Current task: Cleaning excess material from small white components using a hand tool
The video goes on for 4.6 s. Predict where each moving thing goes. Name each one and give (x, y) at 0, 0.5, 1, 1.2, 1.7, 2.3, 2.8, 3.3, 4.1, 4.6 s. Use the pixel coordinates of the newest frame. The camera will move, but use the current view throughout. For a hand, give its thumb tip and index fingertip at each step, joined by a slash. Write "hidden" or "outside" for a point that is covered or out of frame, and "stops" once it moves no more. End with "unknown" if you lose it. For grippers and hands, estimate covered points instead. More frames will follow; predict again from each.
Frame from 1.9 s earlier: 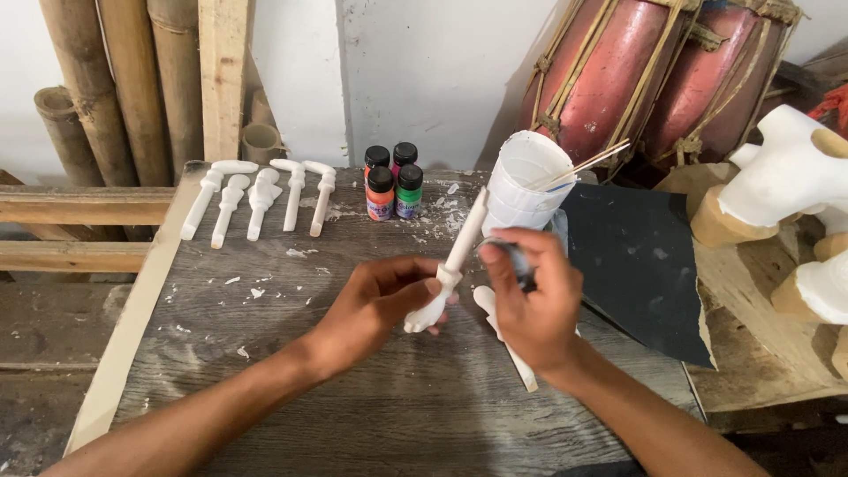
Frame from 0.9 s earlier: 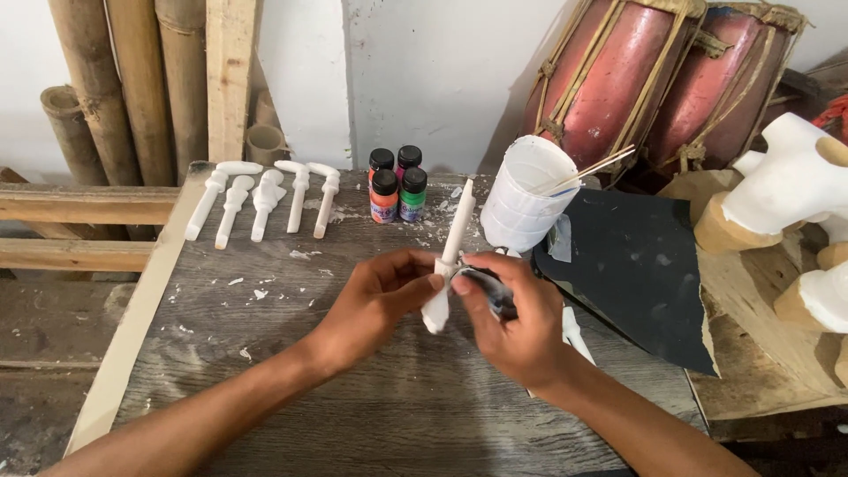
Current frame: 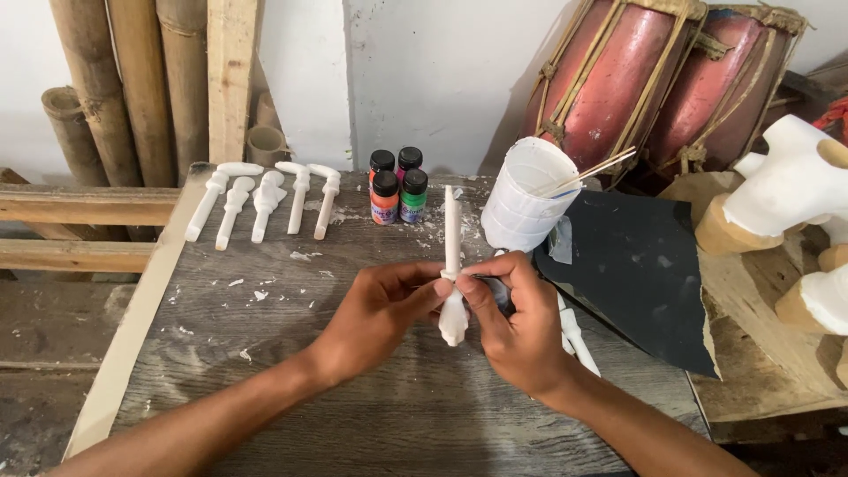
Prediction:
white carved puppet limb: (452, 270) (449, 275) (449, 272) (453, 282) (438, 263) (432, 253) (436, 253) (438, 257) (443, 259) (443, 266)
small folded sandpaper piece: (493, 291) (492, 297) (491, 293) (491, 293) (473, 272) (463, 259) (472, 269) (476, 273) stops
left hand: (450, 287)/(464, 276) (451, 293)/(470, 287) (449, 289)/(470, 284) (454, 301)/(468, 304) (434, 281)/(455, 270) (430, 268)/(446, 259) (430, 272)/(450, 264) (431, 272)/(451, 259) (436, 281)/(452, 267) (438, 286)/(454, 265)
right hand: (466, 275)/(466, 275) (463, 288)/(468, 280) (462, 287)/(468, 278) (461, 287)/(466, 278) (447, 265)/(450, 262) (437, 245)/(443, 245) (444, 252)/(449, 254) (445, 261)/(452, 261) stops

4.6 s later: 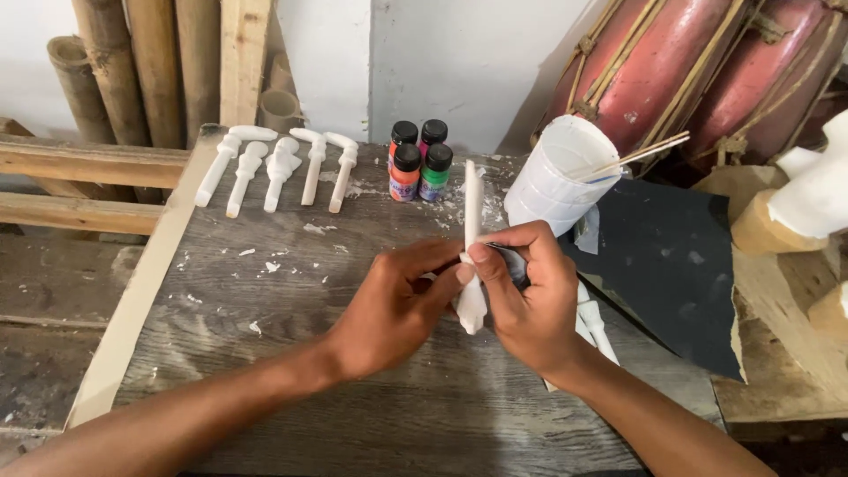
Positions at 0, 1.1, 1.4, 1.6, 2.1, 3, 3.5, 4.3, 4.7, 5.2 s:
white carved puppet limb: (472, 250) (469, 238) (466, 243) (464, 243) (464, 240) (474, 231) (478, 243) stops
left hand: (465, 272)/(482, 250) (463, 258)/(482, 240) (458, 266)/(479, 249) (463, 264)/(485, 248) (469, 262)/(480, 240) (476, 269)/(476, 236) (485, 298)/(467, 241) (466, 276)/(457, 257) stops
right hand: (477, 244)/(486, 243) (479, 240)/(485, 238) (484, 243)/(491, 241) (482, 245)/(487, 245) (490, 246)/(490, 241) (496, 241)/(500, 232) (491, 250)/(500, 246) (476, 254)/(485, 249) (468, 263)/(480, 255) (471, 250)/(490, 249)

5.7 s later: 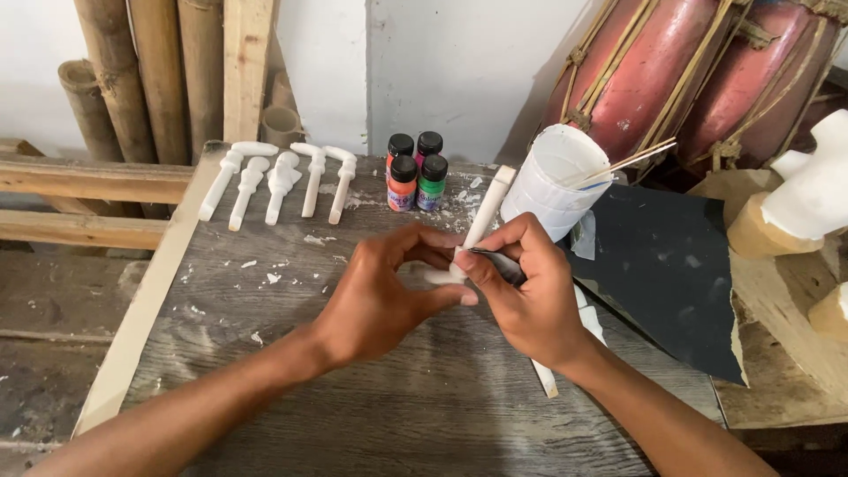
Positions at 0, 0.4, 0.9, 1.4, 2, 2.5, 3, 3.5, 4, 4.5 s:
left hand: (472, 304)/(460, 249) (466, 296)/(462, 246) (465, 290)/(458, 237) (473, 302)/(460, 252) (473, 299)/(453, 249) (474, 293)/(455, 242) (467, 287)/(458, 243) (464, 283)/(459, 239) (465, 280)/(463, 230) (463, 280)/(460, 225)
right hand: (466, 251)/(484, 248) (469, 258)/(487, 254) (468, 259)/(495, 253) (476, 248)/(501, 239) (477, 249)/(500, 240) (471, 251)/(490, 244) (467, 244)/(487, 236) (466, 249)/(493, 244) (469, 251)/(493, 246) (458, 253)/(483, 248)

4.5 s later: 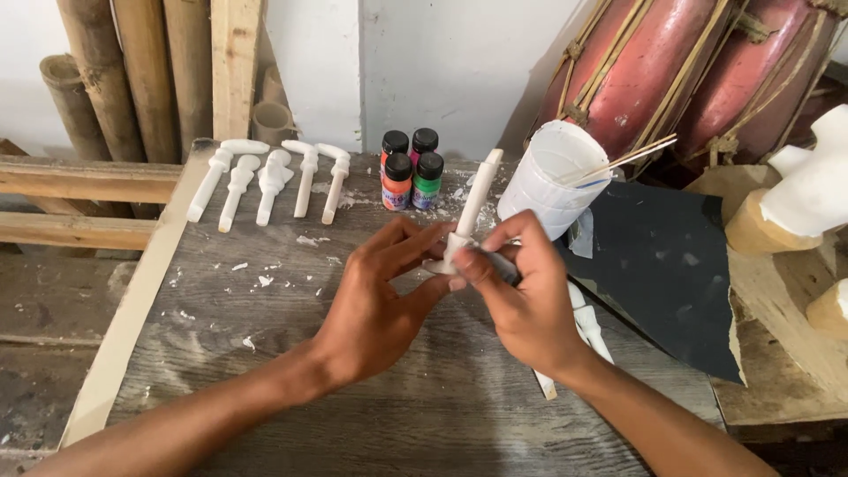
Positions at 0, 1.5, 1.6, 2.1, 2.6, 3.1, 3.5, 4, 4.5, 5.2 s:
small folded sandpaper piece: (498, 268) (513, 256) (501, 260) (502, 259) (498, 264) (501, 258) (495, 264) (501, 259) (507, 258) (505, 264)
left hand: (460, 281)/(457, 224) (460, 282)/(462, 233) (455, 276)/(458, 239) (457, 281)/(462, 250) (456, 277)/(464, 251) (450, 272)/(456, 254) (447, 272)/(461, 258) (446, 272)/(456, 250) (449, 277)/(459, 245) (450, 280)/(461, 237)
right hand: (455, 252)/(480, 247) (480, 237)/(501, 238) (471, 248)/(493, 245) (472, 245)/(493, 243) (466, 254)/(487, 251) (469, 248)/(491, 247) (466, 254)/(487, 251) (471, 243)/(491, 244) (483, 240)/(505, 241) (476, 247)/(501, 248)

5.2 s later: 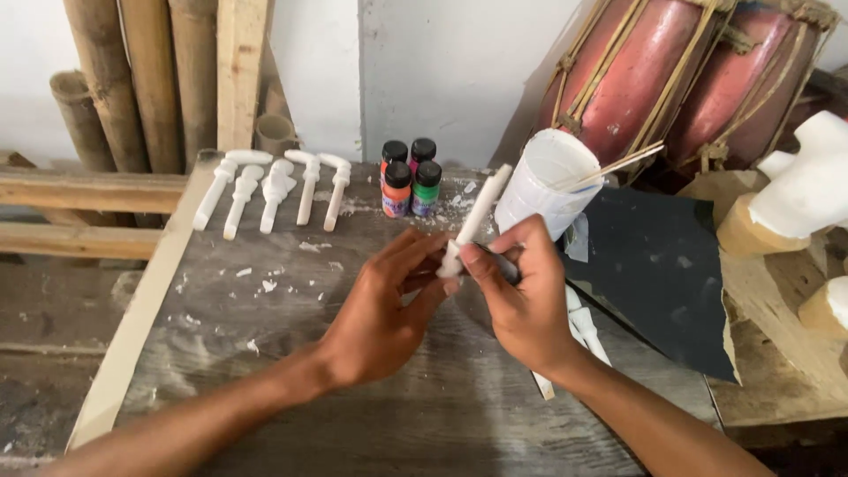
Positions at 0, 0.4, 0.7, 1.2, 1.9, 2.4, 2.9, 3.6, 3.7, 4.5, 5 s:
small folded sandpaper piece: (502, 268) (549, 236) (509, 268) (498, 272) (465, 265) (456, 279) (464, 270) (469, 273) (466, 275) (452, 284) (459, 281)
left hand: (449, 283)/(460, 242) (452, 283)/(460, 239) (453, 283)/(455, 240) (450, 266)/(446, 237) (451, 269)/(444, 249) (442, 267)/(433, 249) (448, 268)/(446, 246) (444, 265)/(446, 236) (441, 263)/(446, 232) stops
right hand: (474, 251)/(499, 252) (527, 217)/(546, 221) (480, 253)/(501, 249) (482, 252)/(483, 250) (481, 254)/(463, 280) (457, 264)/(455, 287) (471, 250)/(466, 271) (488, 265)/(464, 287) (474, 278)/(454, 290) (464, 304)/(449, 319) (466, 298)/(453, 307)

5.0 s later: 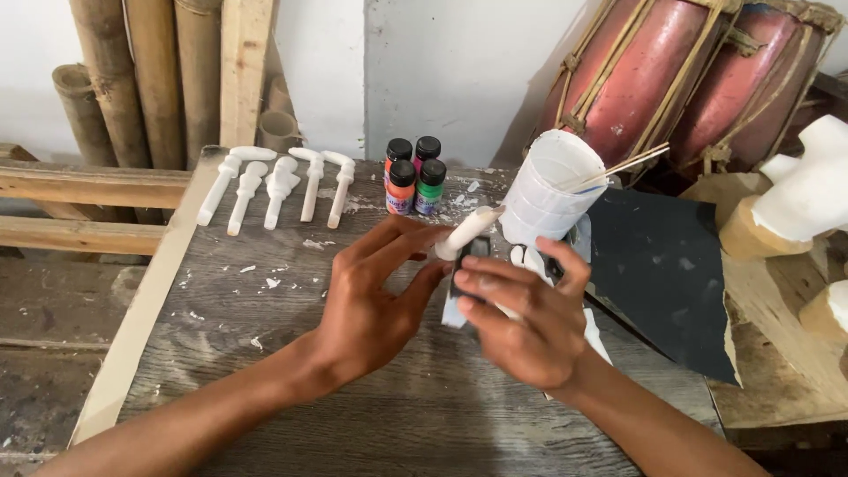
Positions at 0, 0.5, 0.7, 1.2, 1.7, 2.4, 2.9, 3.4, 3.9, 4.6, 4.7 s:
right hand: (474, 297)/(460, 305) (474, 292)/(463, 308) (475, 311)/(454, 319) (487, 282)/(472, 299) (480, 267)/(479, 285) (467, 297)/(453, 309) (468, 276)/(463, 285) (485, 262)/(476, 279) (475, 280)/(473, 286) (482, 266)/(472, 274) (469, 271)/(467, 283)

